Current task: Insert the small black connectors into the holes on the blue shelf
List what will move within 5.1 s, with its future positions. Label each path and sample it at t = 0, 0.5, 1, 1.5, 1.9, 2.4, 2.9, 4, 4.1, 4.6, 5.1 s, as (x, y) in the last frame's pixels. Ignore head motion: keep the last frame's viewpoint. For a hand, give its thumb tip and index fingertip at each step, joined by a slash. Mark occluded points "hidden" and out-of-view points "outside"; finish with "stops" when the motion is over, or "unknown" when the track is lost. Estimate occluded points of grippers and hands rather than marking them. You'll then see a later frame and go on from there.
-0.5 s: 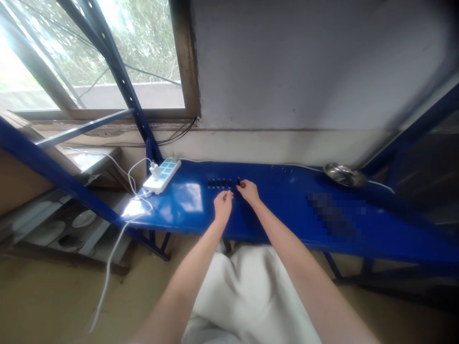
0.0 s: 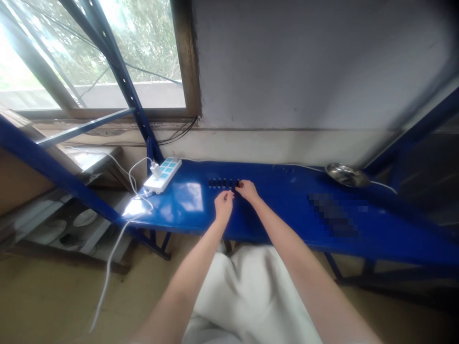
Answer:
small black connector: (237, 183) (237, 183) (237, 183) (237, 183) (237, 183) (237, 183) (237, 183) (242, 183) (241, 187) (243, 190) (241, 198)
left hand: (230, 192)/(234, 196) (230, 192)/(234, 196) (234, 195)/(238, 200) (234, 196)/(238, 201) (235, 196)/(238, 201) (234, 196)/(238, 201) (234, 195)/(237, 200) (236, 194)/(232, 188) (238, 195)/(232, 184) (234, 196)/(237, 191) (238, 197)/(239, 195)
right hand: (237, 188)/(237, 188) (240, 190)/(240, 187) (253, 195)/(251, 195) (252, 196)/(250, 196) (252, 196)/(250, 196) (252, 196)/(250, 196) (250, 197)/(248, 197) (241, 187)/(239, 185) (243, 190)/(240, 186) (247, 193)/(242, 187) (250, 192)/(249, 201)

